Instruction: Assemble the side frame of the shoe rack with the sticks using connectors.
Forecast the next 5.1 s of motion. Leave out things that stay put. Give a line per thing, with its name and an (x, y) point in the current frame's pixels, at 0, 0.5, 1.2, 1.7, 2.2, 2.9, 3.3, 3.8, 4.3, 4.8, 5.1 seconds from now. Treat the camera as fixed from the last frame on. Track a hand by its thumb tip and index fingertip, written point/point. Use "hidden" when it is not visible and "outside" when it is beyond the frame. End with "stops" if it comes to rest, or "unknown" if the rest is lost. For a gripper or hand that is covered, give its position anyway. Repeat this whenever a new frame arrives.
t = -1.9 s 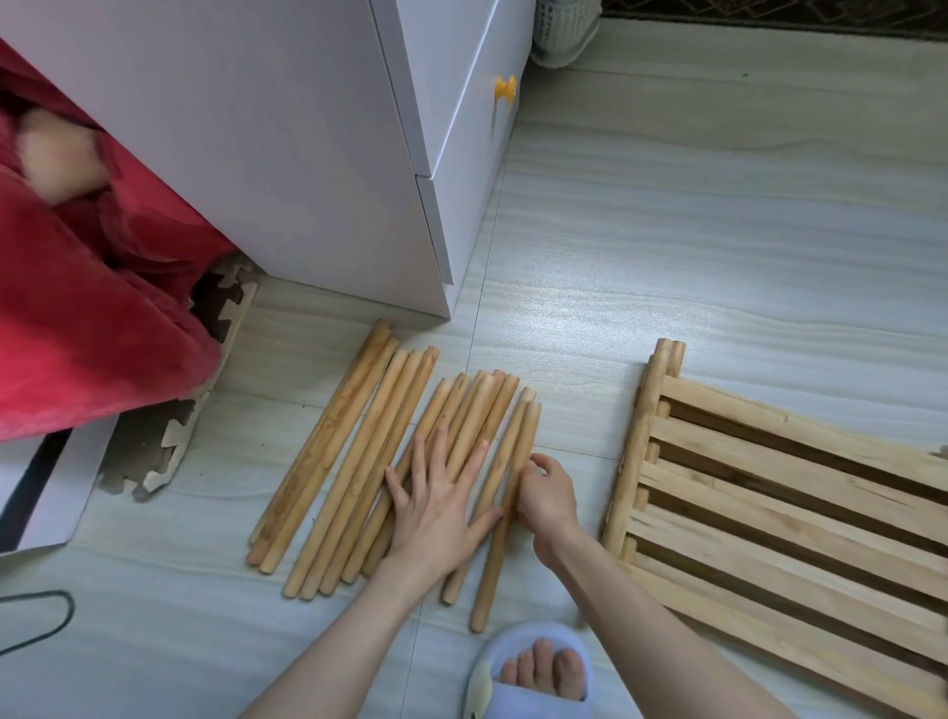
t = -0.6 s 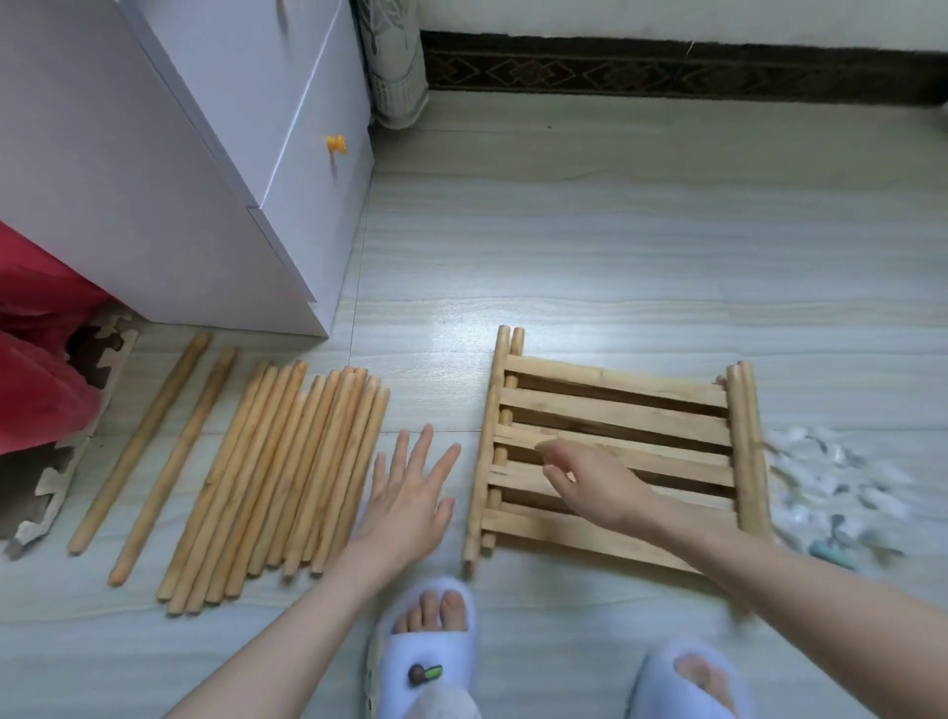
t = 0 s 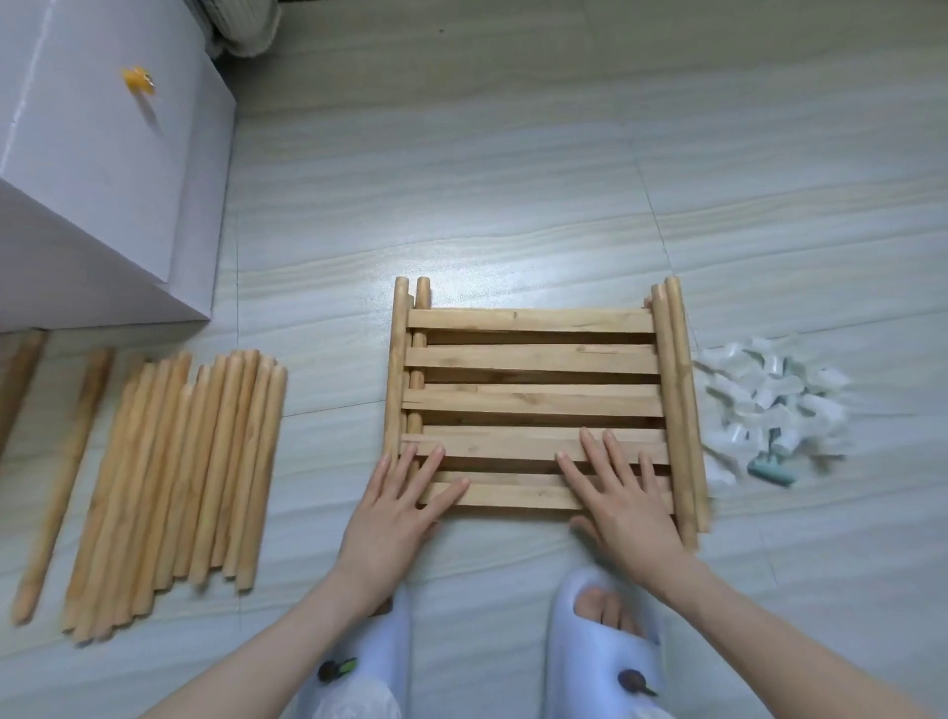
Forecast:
slatted wooden shelf panel: (533, 400) (509, 303) (613, 210) (679, 190) (677, 199) (714, 11) hidden (798, 352) (309, 460) (332, 419) (430, 484)
stack of slatted wooden panels: (545, 418) (532, 316) (633, 217) (704, 195) (730, 221) stops
left hand: (419, 520)/(459, 479) (408, 404)/(449, 360) (529, 281)/(571, 246) (593, 233)/(565, 201) (570, 233)/(572, 236) outside unknown
right hand: (591, 565)/(572, 471) (569, 406)/(543, 336) (660, 282)/(648, 235) (709, 253)/(733, 213) (683, 273)/(686, 251) (644, 221)/(684, 220) unknown

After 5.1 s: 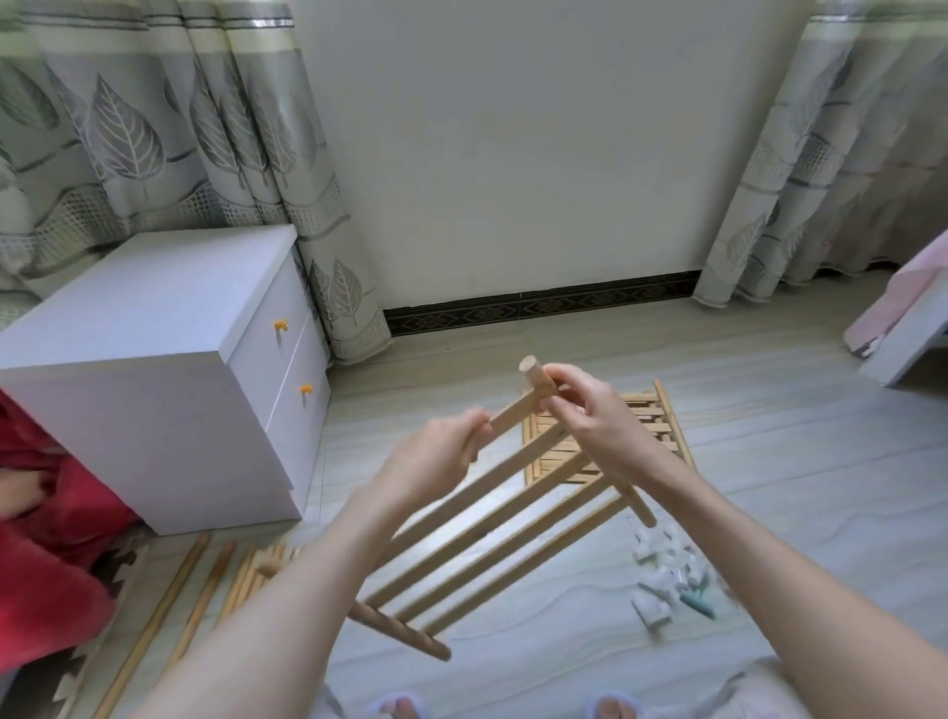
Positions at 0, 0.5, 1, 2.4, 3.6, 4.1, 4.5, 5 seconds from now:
slatted wooden shelf panel: (459, 519) (481, 484) (492, 492) stops
white plastic corner connector: hidden hidden (655, 566) (672, 482) (643, 449) (635, 457) (635, 455) (640, 439)
left hand: (488, 424)/(495, 429) (563, 461)/(561, 460) (570, 464)/(557, 476) (564, 476)/(557, 484) stops
right hand: (541, 400)/(525, 381) (610, 481)/(606, 464) (616, 495)/(618, 475) (691, 481)/(662, 482) (632, 462)/(652, 445) (638, 472)/(648, 438) (624, 467)/(647, 441) (657, 447)/(650, 439)

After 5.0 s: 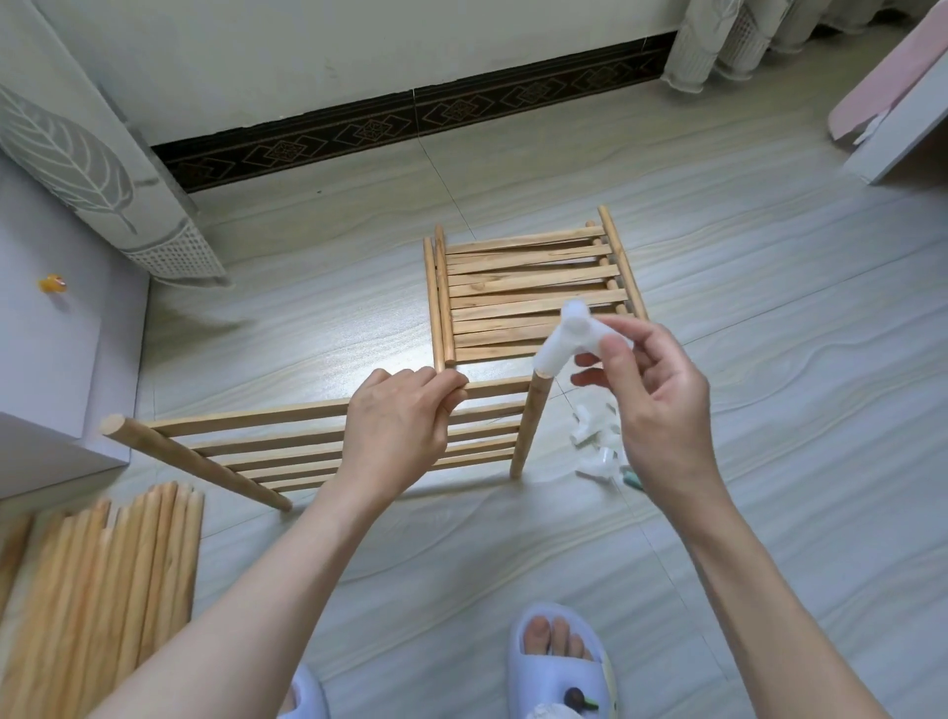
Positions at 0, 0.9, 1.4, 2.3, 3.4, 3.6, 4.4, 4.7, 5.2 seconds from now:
slatted wooden shelf panel: (341, 442) (341, 442) (340, 443) (340, 442) (334, 441) (346, 443) (350, 455) (312, 471) (237, 457)
white plastic corner connector: (572, 335) (567, 344) (559, 366) (528, 361) (515, 368) (518, 365) (538, 390) hidden hidden
left hand: (454, 380)/(450, 390) (456, 381)/(451, 390) (457, 382)/(454, 390) (456, 381)/(454, 390) (453, 386)/(455, 390) (441, 393)/(450, 370) (150, 449)/(176, 403) (65, 533)/(55, 480) outside
right hand: (604, 334)/(592, 320) (596, 314)/(579, 350) (579, 335)/(558, 356) (534, 334)/(543, 360) (524, 315)/(512, 356) (526, 316)/(504, 349) (241, 434)/(261, 407) (176, 428)/(203, 421) (130, 418)/(193, 405)

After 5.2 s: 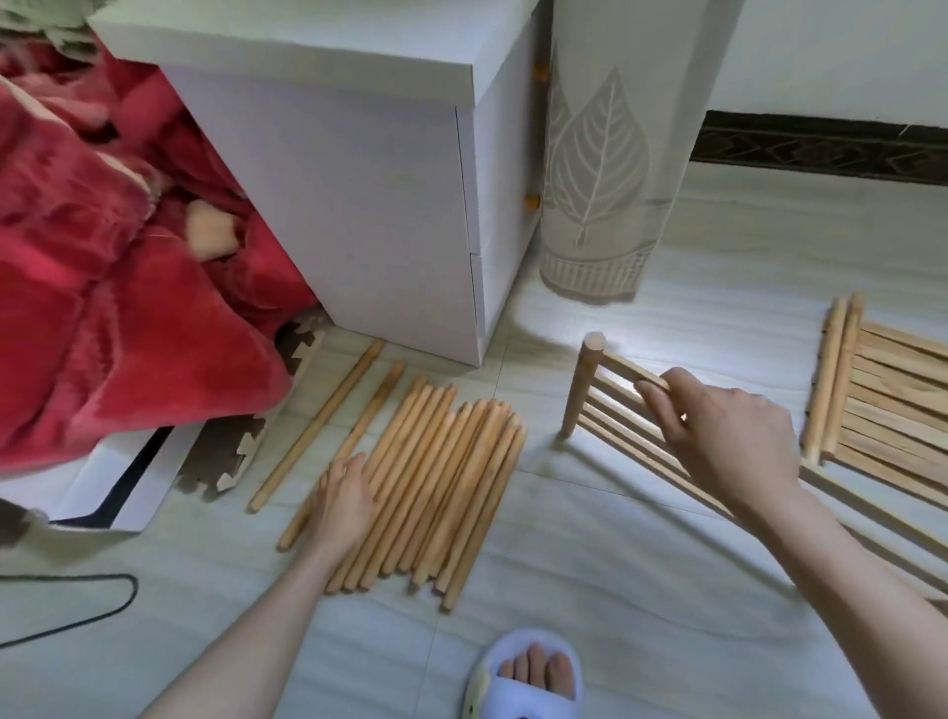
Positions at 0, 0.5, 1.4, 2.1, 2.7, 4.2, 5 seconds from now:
slatted wooden shelf panel: (726, 474) (718, 451) (767, 495) (811, 520) (869, 537) (886, 555) (935, 540)
long wooden stick: (344, 452) (361, 442) (480, 386) (644, 375) (946, 493) outside outside
left hand: (358, 480)/(358, 452) (351, 457)/(351, 437) (491, 385)/(495, 365) (617, 387)/(629, 396) (885, 512)/(919, 494) outside/(935, 513) outside
right hand: (642, 378)/(679, 390) (652, 358)/(690, 374) (644, 421)/(692, 435) outside outside outside outside

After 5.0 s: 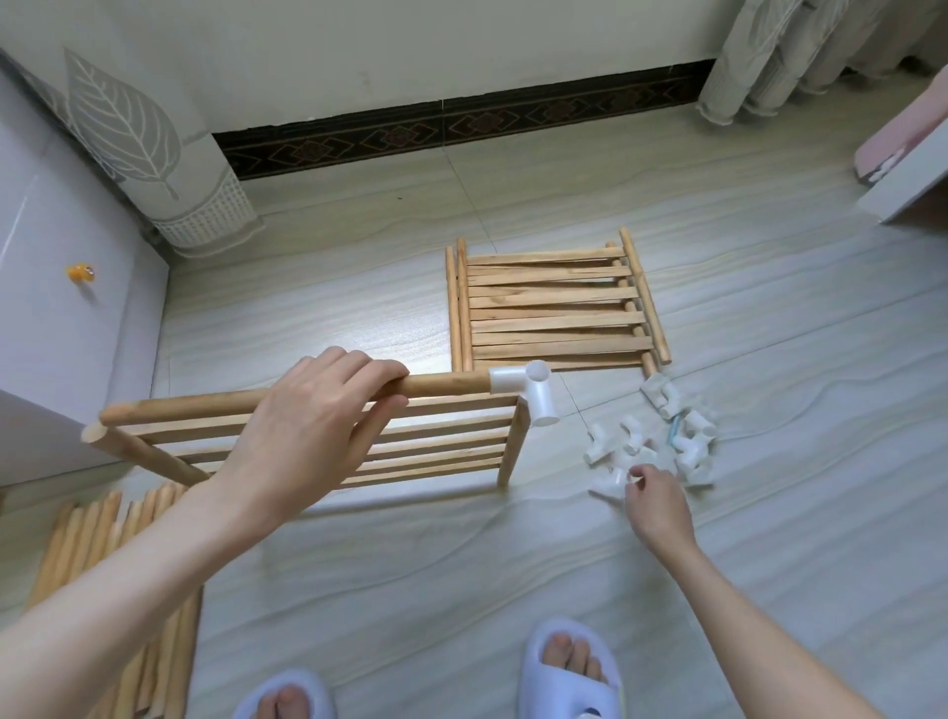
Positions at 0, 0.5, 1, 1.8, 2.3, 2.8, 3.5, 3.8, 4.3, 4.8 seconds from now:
slatted wooden shelf panel: (355, 448) (359, 445) (361, 451) (335, 483) (319, 512) (322, 488) (323, 484) (309, 475) (315, 470) (305, 479)
long wooden stick: (304, 397) (307, 408) (302, 409) (309, 425) (335, 461) (340, 415) (337, 410) (339, 404) (353, 396) (340, 403)
white plastic corner connector: (530, 387) (533, 398) (531, 398) (537, 412) (574, 462) (545, 377) (525, 373) (526, 372) (533, 365) (523, 372)
white plastic corner connector: (612, 486) hidden hidden (338, 430) (333, 464) (306, 426) (306, 416) (171, 419) (72, 476) (88, 470)
left hand: (401, 395)/(397, 380) (402, 406)/(399, 386) (403, 410)/(402, 390) (201, 440)/(211, 417) (217, 468)/(213, 457) (211, 439)/(197, 392) (283, 450)/(287, 438) (169, 454)/(150, 447) (61, 464)/(43, 469) (89, 458)/(50, 466)
right hand: (636, 484)/(635, 471) (624, 566)/(616, 533) (581, 555)/(591, 529) (298, 387)/(316, 396) (293, 419)/(321, 427) (274, 380)/(301, 400) (301, 365)/(312, 400) (259, 374)/(286, 415) (289, 460)/(306, 447) (280, 439)/(288, 435)

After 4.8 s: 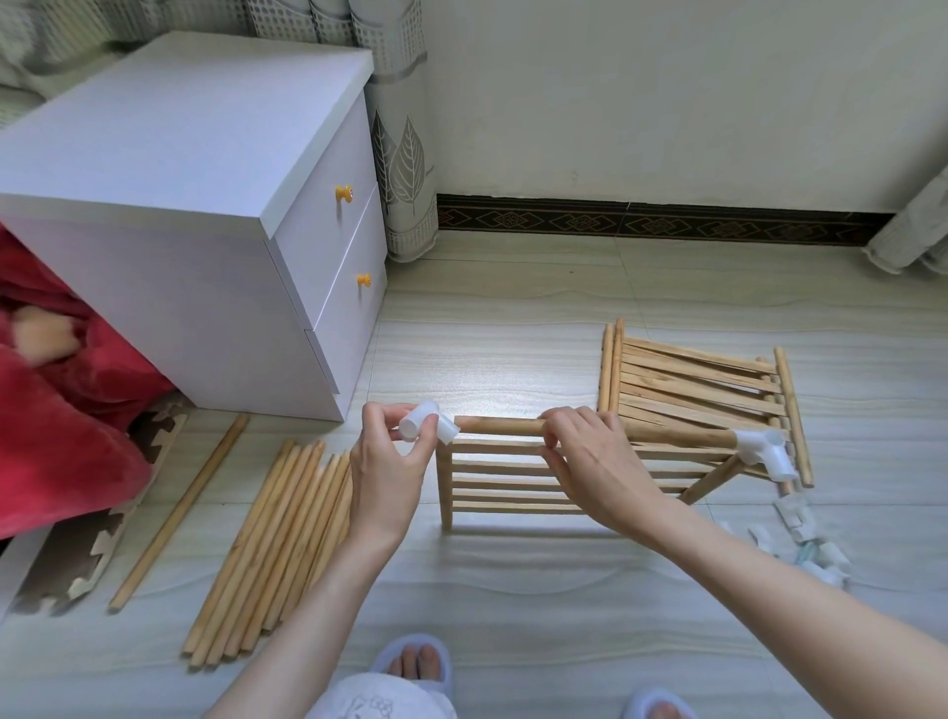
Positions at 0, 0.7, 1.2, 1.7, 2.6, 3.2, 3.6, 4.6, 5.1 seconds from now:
long wooden stick: (595, 431) (595, 432) (597, 434) (596, 434) (597, 436) (606, 432) (616, 432) (622, 418) (624, 416)
white plastic corner connector: (427, 424) (428, 418) (438, 426) (418, 419) (431, 427) (443, 424) (461, 419) (476, 403) (480, 402)
left hand: (432, 417)/(412, 414) (412, 412)/(402, 390) (429, 424)/(439, 399) (416, 408)/(407, 396) (429, 441)/(435, 429) (439, 437)/(450, 423) (468, 436)/(468, 420) (475, 439)/(473, 428) (472, 435)/(467, 406)
right hand: (544, 443)/(550, 442) (546, 442)/(552, 444) (546, 444)/(551, 446) (548, 451)/(552, 446) (548, 453)/(552, 448) (549, 427)/(544, 425) (551, 423)/(544, 425) (563, 407)/(548, 398) (566, 409)/(552, 403)

